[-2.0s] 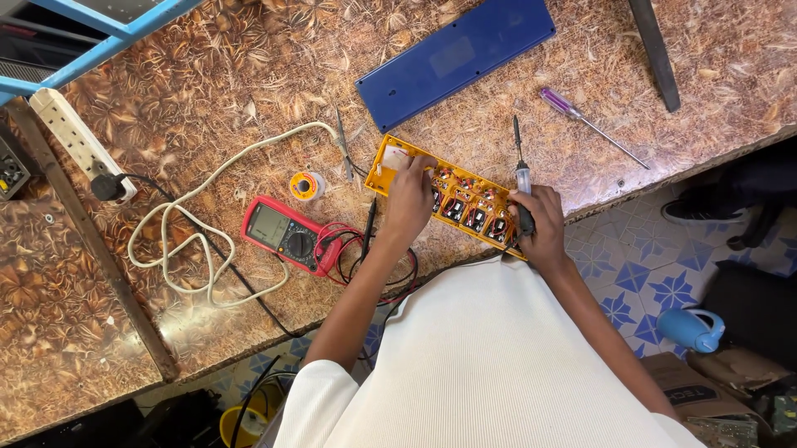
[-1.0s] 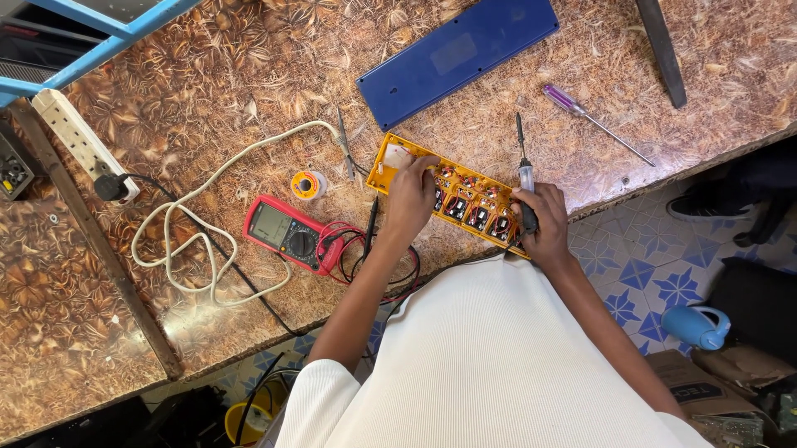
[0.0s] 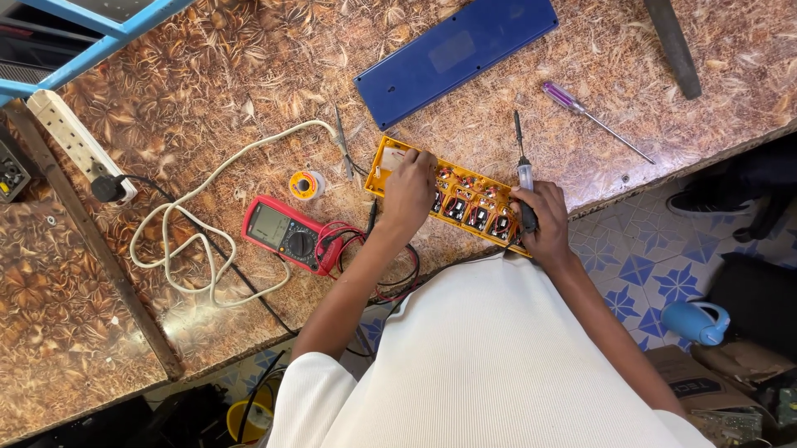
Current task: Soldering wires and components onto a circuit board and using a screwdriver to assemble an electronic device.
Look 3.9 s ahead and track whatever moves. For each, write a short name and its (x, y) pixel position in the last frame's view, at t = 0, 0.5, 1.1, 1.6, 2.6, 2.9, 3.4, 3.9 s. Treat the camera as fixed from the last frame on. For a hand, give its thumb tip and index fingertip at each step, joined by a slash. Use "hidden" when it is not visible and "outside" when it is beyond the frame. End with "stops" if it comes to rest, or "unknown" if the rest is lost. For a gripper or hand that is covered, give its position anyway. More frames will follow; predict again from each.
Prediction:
soldering iron: (524, 174) (523, 175) (523, 176) (502, 183) (314, 222) (295, 249) (298, 241) (301, 238)
left hand: (430, 169)/(433, 169) (423, 182)/(431, 174) (416, 175)/(427, 174) (429, 189)/(434, 197) (348, 243)/(350, 247) (330, 256)/(339, 278) (331, 246)/(342, 268) (335, 242)/(345, 265)
right hand: (515, 204)/(513, 190) (514, 204)/(512, 190) (513, 204)/(511, 189) (492, 213)/(485, 198) (359, 188)/(360, 176) (348, 123)/(331, 128) (354, 138)/(355, 131) (348, 144)/(341, 141)

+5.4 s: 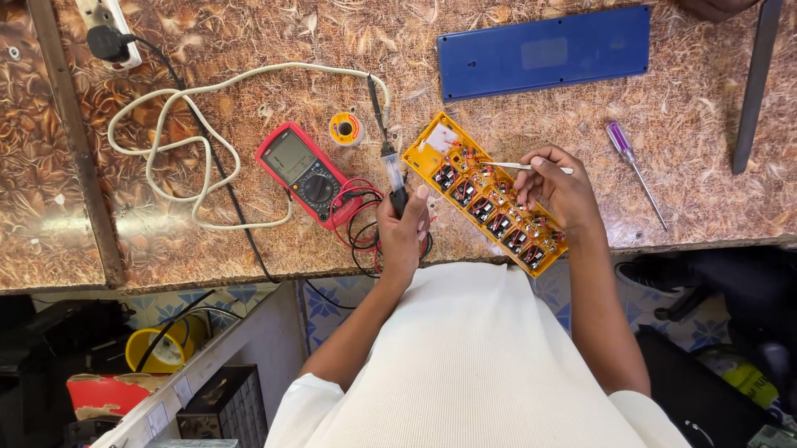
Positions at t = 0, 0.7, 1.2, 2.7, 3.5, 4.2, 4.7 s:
left hand: (421, 188)/(419, 211) (422, 185)/(420, 208) (422, 186)/(420, 208) (430, 178)/(426, 199) stops
right hand: (536, 161)/(523, 160) (536, 161)/(521, 160) (534, 161)/(517, 159) (515, 175)/(516, 168) (513, 167)/(510, 163) stops

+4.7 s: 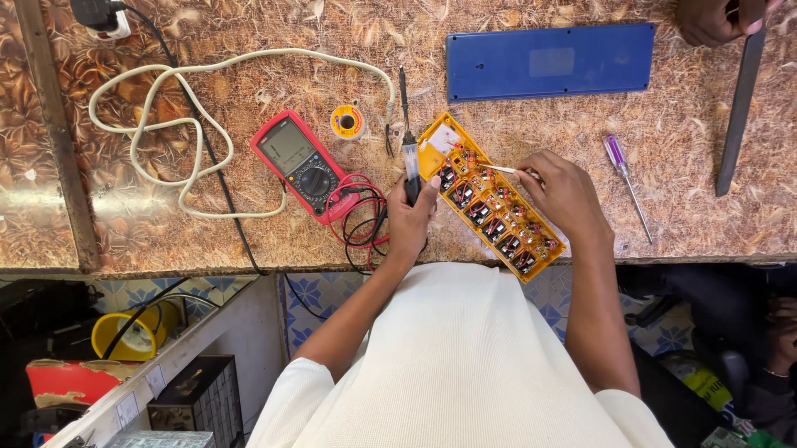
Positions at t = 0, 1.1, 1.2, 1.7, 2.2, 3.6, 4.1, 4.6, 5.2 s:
metal tweezers: (511, 171) (507, 171) (506, 171) (506, 170) (507, 172) (521, 168) (498, 141) (494, 144) (491, 142)
right hand: (519, 174)/(515, 170) (514, 176)/(514, 170) (514, 177)/(513, 173) (511, 174)/(511, 172) (515, 169)/(512, 175) (531, 167)/(531, 174) (480, 160)/(489, 166) (477, 165)/(490, 170) (482, 158)/(489, 165)

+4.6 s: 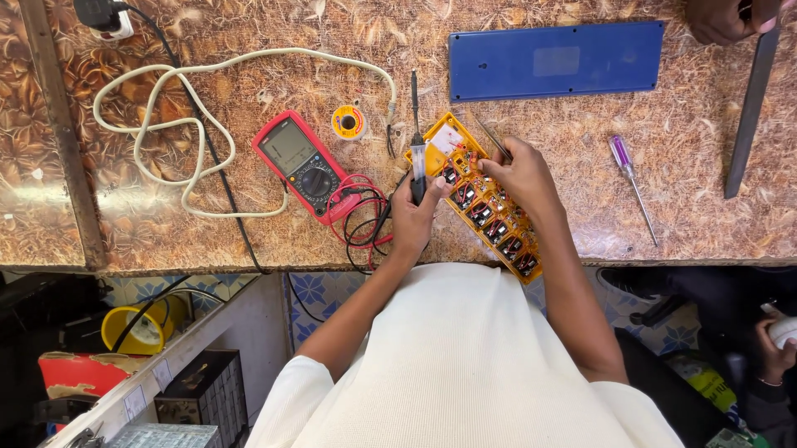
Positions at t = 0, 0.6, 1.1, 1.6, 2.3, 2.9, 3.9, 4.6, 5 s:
soldering iron: (418, 158) (419, 159) (420, 159) (459, 170) (627, 178) (604, 152) (567, 149) stops
orange solder wire spool: (349, 122) (349, 122) (349, 122) (349, 122) (349, 122) (374, 128) (462, 173) stops
metal tweezers: (498, 143) (496, 142) (536, 152) (540, 163) stops
left hand: (442, 179)/(444, 189) (440, 180)/(443, 191) (443, 183)/(445, 196) (467, 194)/(470, 224) (380, 128)/(346, 91) (398, 106)/(386, 112) (481, 170)/(473, 168) stops
right hand: (481, 165)/(494, 171) (486, 159)/(493, 166) (530, 159)/(529, 163) (498, 195)/(505, 181) (635, 206)/(636, 192) (624, 155)/(613, 157) (595, 132)/(571, 143) (588, 131)/(566, 141) (587, 134)/(569, 144)

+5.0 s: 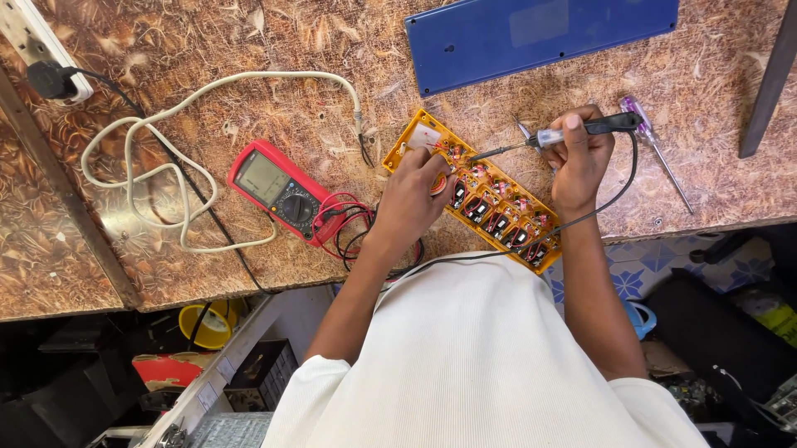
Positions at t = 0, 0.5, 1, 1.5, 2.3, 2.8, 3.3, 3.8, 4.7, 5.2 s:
soldering iron: (548, 138) (545, 141) (545, 140) (545, 140) (544, 141) (544, 141) (542, 141) (544, 143) (584, 146) (713, 178)
orange solder wire spool: (437, 183) (436, 183) (436, 184) (437, 183) (437, 183) (437, 182) (438, 181) (437, 182) (364, 163) (311, 155)
left hand: (451, 179)/(444, 178) (452, 179)/(444, 177) (452, 179)/(445, 179) (451, 178)/(444, 177) (452, 179)/(444, 176) (452, 179)/(445, 177) (453, 178)/(444, 176) (453, 177)/(444, 175) (375, 146)/(374, 143) (387, 134)/(380, 118)
right hand: (573, 114)/(556, 126) (565, 118)/(550, 130) (566, 117)/(551, 129) (566, 116)/(550, 127) (565, 117)/(551, 128) (565, 117)/(551, 129) (559, 118)/(546, 129) (563, 119)/(549, 129) (613, 129)/(598, 135) (761, 181)/(727, 182)

